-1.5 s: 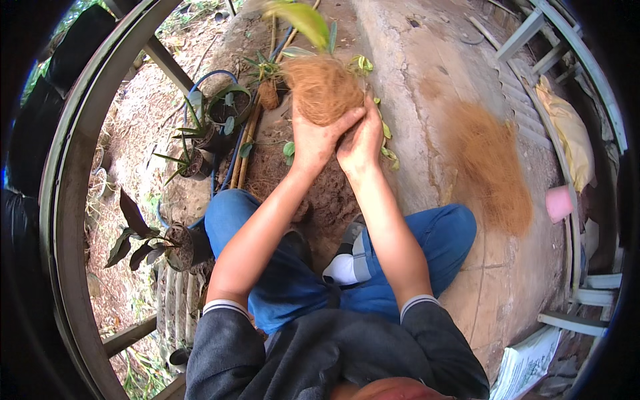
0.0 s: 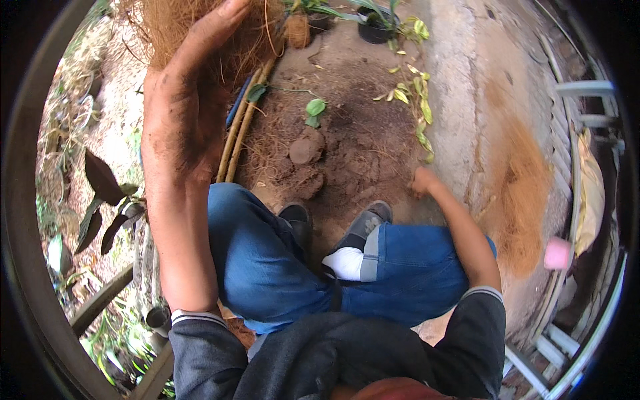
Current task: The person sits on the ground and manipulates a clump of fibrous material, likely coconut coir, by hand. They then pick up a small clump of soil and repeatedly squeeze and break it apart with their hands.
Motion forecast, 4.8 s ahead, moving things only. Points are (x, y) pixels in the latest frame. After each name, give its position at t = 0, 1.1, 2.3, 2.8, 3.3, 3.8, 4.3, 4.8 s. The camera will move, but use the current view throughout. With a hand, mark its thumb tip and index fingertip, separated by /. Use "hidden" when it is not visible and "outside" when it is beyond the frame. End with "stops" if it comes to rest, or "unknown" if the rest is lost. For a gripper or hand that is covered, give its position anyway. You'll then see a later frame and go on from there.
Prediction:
coir-wrapped plant ball with yellow-green leaves: (205, 28) (178, 144) (223, 128) (220, 132) (220, 137) (211, 132) (223, 144) (276, 96)
thin tan string: hidden hidden hidden hidden hidden hidden (303, 75) (321, 65)
left hand: (202, 21)/(227, 2) (201, 143)/(186, 139) (242, 129)/(228, 125) (238, 132)/(224, 130) (240, 141)/(225, 134) (228, 146)/(215, 129) (241, 153)/(228, 143) (275, 150)/(279, 78)
right hand: (406, 184)/(416, 187) (410, 98)/(413, 97) (357, 73)/(353, 72) (306, 81)/(306, 79) (304, 60)/(306, 57) (298, 49)/(297, 48) (295, 89)/(291, 86) (273, 35)/(265, 34)

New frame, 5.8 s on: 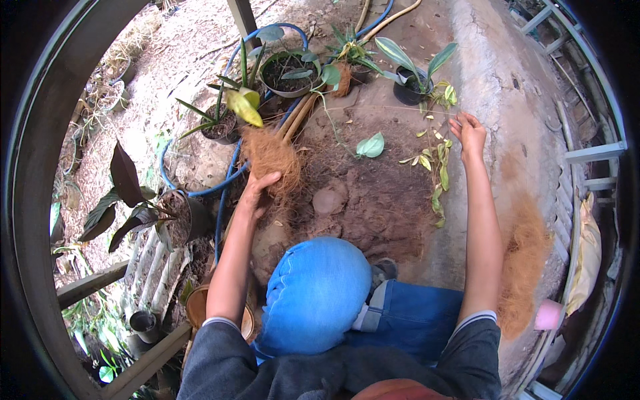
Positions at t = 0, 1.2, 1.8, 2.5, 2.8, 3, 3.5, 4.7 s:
coir-wrapped plant ball with yellow-green leaves: (271, 160) (277, 162) (290, 142) (291, 140) (269, 147) (242, 156) (197, 161) (243, 82)
thin tan string: (405, 108) (350, 144) (354, 137) (326, 138) (312, 138) (322, 132) (356, 120) hidden
left hand: (277, 177)/(273, 155) (281, 169)/(279, 158) (289, 159)/(295, 140) (284, 157)/(300, 130) (256, 175)/(272, 125) (226, 184)/(246, 135) (180, 173)/(204, 142) (251, 85)/(267, 72)
right hand: (458, 115)/(459, 113) (301, 146)/(302, 141) (304, 133)/(302, 134) (317, 142)/(316, 132) (335, 140)/(335, 136) (372, 127)/(368, 124) (493, 123)/(488, 117) (604, 252)/(608, 250)

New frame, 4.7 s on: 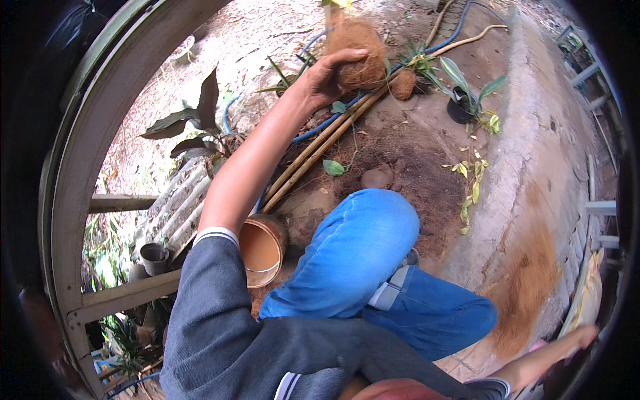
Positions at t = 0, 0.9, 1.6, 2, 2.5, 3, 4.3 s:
coir-wrapped plant ball with yellow-green leaves: (356, 52) (340, 48) (475, 114) (486, 179) (490, 180) (490, 180) (476, 185)
thin tan string: hidden hidden hidden (485, 227) (497, 216) (508, 205) (495, 206)
left hand: (367, 55)/(370, 52) (346, 36)/(355, 38) (484, 155)/(482, 115) (495, 198)/(487, 182) (494, 208)/(484, 176) (495, 200)/(484, 171) (476, 169)/(478, 168)

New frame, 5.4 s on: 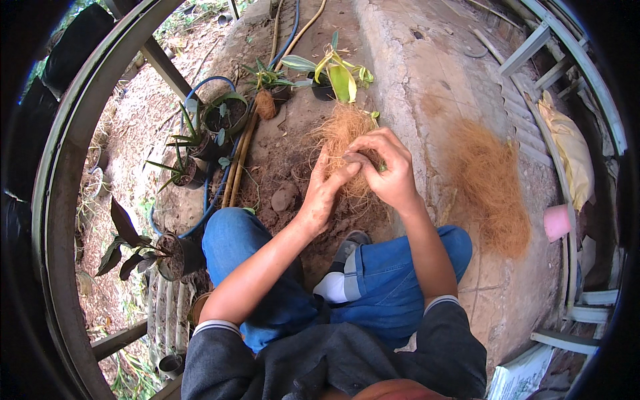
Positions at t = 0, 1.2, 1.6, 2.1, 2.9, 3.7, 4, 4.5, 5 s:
coir-wrapped plant ball with yellow-green leaves: (348, 143) (337, 139) (355, 151) (351, 146) (346, 142) (348, 144) (358, 147) (331, 135) (317, 135)
thin tan string: hidden hidden hidden hidden hidden (372, 129) (362, 141) (348, 160) (335, 171)
left hand: (349, 161)/(341, 147) (330, 141)/(340, 132) (321, 143)/(357, 144) (371, 182)/(344, 146) (324, 143)/(338, 136) (328, 144)/(346, 139) (350, 160)/(359, 145) (328, 143)/(334, 134) (319, 139)/(326, 133)
right hand: (358, 154)/(357, 146) (387, 138)/(387, 133) (365, 152)/(365, 144) (364, 144)/(367, 135) (358, 153)/(361, 143) (376, 134)/(373, 123) (366, 144)/(367, 128) (352, 155)/(352, 146) (349, 182)/(348, 178)

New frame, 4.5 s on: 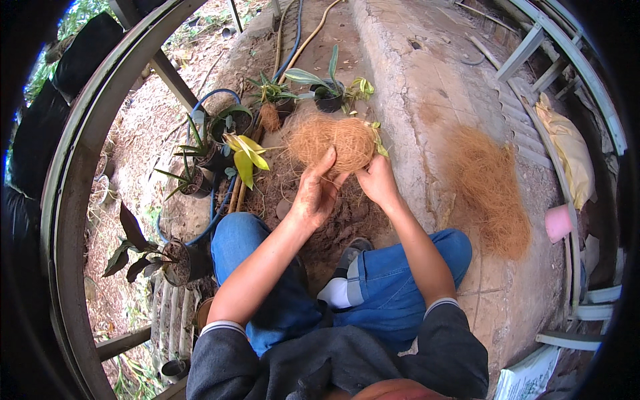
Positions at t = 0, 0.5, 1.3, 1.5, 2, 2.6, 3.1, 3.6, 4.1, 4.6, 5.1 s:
coir-wrapped plant ball with yellow-green leaves: (333, 144) (320, 144) (358, 170) (354, 165) (338, 159) (358, 168) (350, 147) (343, 155) (350, 149) (336, 155) (338, 147)
thin tan string: (350, 168) (337, 178) (369, 158) (363, 158) (360, 164) (375, 174) (361, 160) (358, 159) (360, 159) (348, 155) (351, 151)
left hand: (330, 151)/(336, 143) (321, 147)/(328, 142) (357, 179)/(360, 162) (353, 177)/(352, 159) (348, 172)/(339, 152) (359, 188)/(350, 158) (357, 180)/(349, 152) (349, 173)/(351, 155) (346, 171)/(349, 147) stops
right hand: (354, 163)/(353, 154) (351, 187)/(349, 184) (390, 133)/(383, 127) (379, 142)/(370, 139) (383, 176)/(379, 165) (383, 164)/(370, 153) (385, 151)/(383, 138) (381, 143)/(379, 139) (382, 137)/(378, 128) (372, 138)/(370, 134) (352, 168)/(348, 163)

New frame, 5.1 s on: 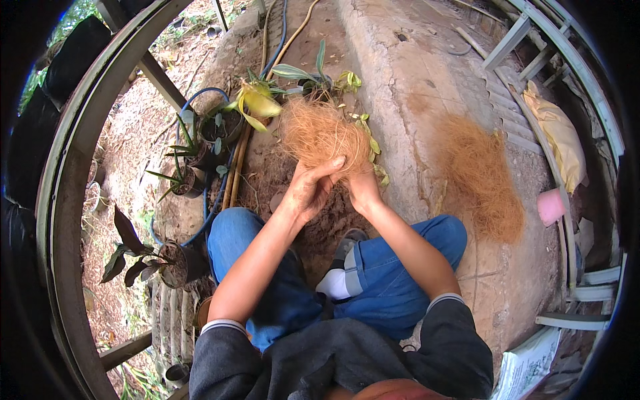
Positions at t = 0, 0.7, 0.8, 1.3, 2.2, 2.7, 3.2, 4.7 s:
coir-wrapped plant ball with yellow-green leaves: (328, 138) (321, 137) (317, 135) (320, 143) (327, 142) (338, 147) (342, 137) (318, 137)
thin tan string: (340, 142) (348, 154) (345, 151) (329, 165) (333, 142) (354, 153) (352, 146) (331, 155)
left hand: (337, 159)/(334, 138) (319, 145)/(329, 135) (319, 146)/(327, 136) (322, 150)/(331, 145) (336, 164)/(329, 138) (342, 169)/(337, 144) (339, 161)/(326, 138) (318, 149)/(323, 138)
right hand: (341, 159)/(337, 154) (345, 165)/(340, 162) (344, 166)/(340, 164) (337, 195)/(333, 188) (350, 163)/(345, 158) (370, 132)/(363, 123) (370, 139)/(359, 132) (349, 165)/(351, 156)

